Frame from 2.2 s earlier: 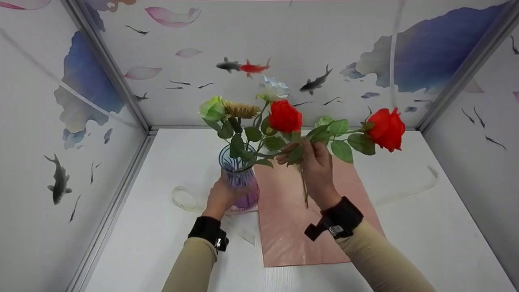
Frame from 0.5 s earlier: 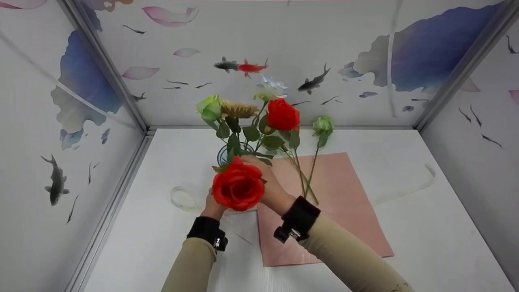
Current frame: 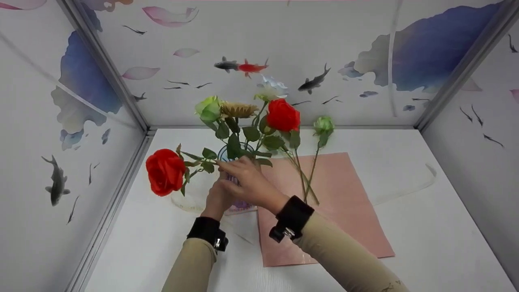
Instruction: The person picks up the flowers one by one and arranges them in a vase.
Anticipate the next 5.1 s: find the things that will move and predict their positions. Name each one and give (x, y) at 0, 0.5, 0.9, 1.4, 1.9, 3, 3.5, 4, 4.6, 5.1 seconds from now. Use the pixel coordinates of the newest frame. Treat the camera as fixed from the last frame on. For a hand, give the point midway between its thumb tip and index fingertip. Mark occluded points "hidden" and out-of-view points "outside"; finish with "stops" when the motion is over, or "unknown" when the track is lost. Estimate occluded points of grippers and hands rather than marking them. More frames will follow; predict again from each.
red rose with leafy stem: (193, 163) (191, 132) (190, 135) (188, 154) stops
right hand: (223, 173) (227, 171) (231, 169) (261, 168) (292, 166) (323, 176) (320, 180) (318, 185) (315, 185) (323, 181)

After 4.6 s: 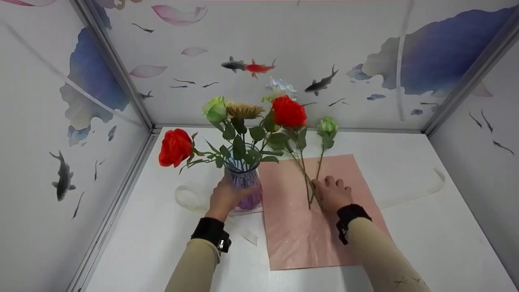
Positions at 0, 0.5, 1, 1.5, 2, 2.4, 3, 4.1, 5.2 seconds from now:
light green rose with leafy stem: (323, 148) (327, 150) (330, 153) (344, 148) (351, 141) (352, 139) (365, 121) (362, 122) (310, 131)
right hand: (320, 188) (327, 183) (333, 178) (334, 177) (336, 167) (336, 162) (326, 145) (304, 142) (269, 158)

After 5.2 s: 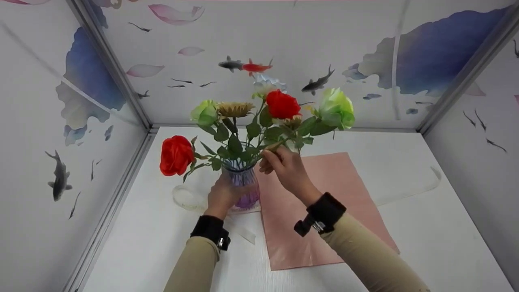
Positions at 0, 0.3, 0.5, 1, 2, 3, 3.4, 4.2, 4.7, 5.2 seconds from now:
light green rose with leafy stem: (307, 130) (300, 132) (297, 134) (292, 140) (293, 150) (285, 149) (277, 150) (271, 143) (269, 130) (266, 129)
right hand: (266, 156) (261, 160) (259, 161) (255, 164) (261, 155) (268, 155) (264, 162) (260, 157) (261, 150) (262, 153)

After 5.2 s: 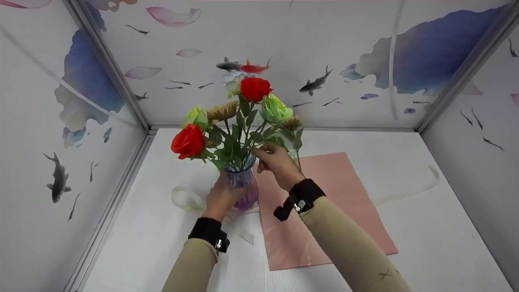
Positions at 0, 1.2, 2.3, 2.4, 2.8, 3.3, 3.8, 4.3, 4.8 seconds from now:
pale blue-white rose with leafy stem: (290, 154) (290, 154) (289, 153) (289, 153) (292, 156) (293, 156) (301, 154) (310, 167) (313, 174)
left hand: (244, 177) (247, 169) stops
right hand: (259, 153) (307, 170) (309, 185) (310, 186) (308, 186) (310, 191) (320, 192) (329, 208) (332, 218)

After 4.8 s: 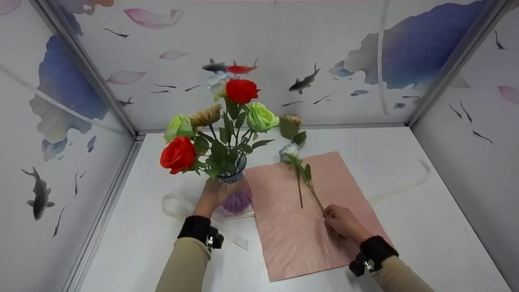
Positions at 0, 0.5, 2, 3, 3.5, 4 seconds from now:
pale blue-white rose with leafy stem: (305, 176) (303, 178) (359, 133) (349, 111) (334, 107) (320, 131)
right hand: (326, 218) (328, 217) (316, 173) (289, 158) (270, 154) (254, 158)

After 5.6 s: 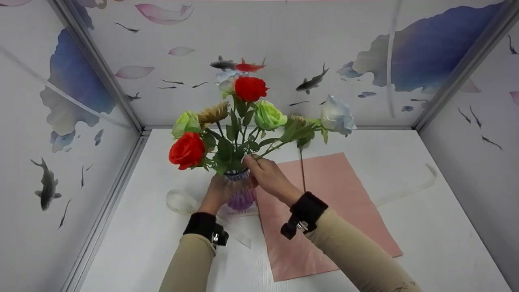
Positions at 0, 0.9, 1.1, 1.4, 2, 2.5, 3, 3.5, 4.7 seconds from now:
pale blue-white rose with leafy stem: (298, 135) (299, 139) (302, 151) (302, 147) (304, 150) (307, 148) (307, 151) (304, 144) (292, 140)
right hand: (248, 165) (249, 163) (252, 160) (253, 159) (255, 160) (256, 161) (258, 160) (259, 160) (268, 150)

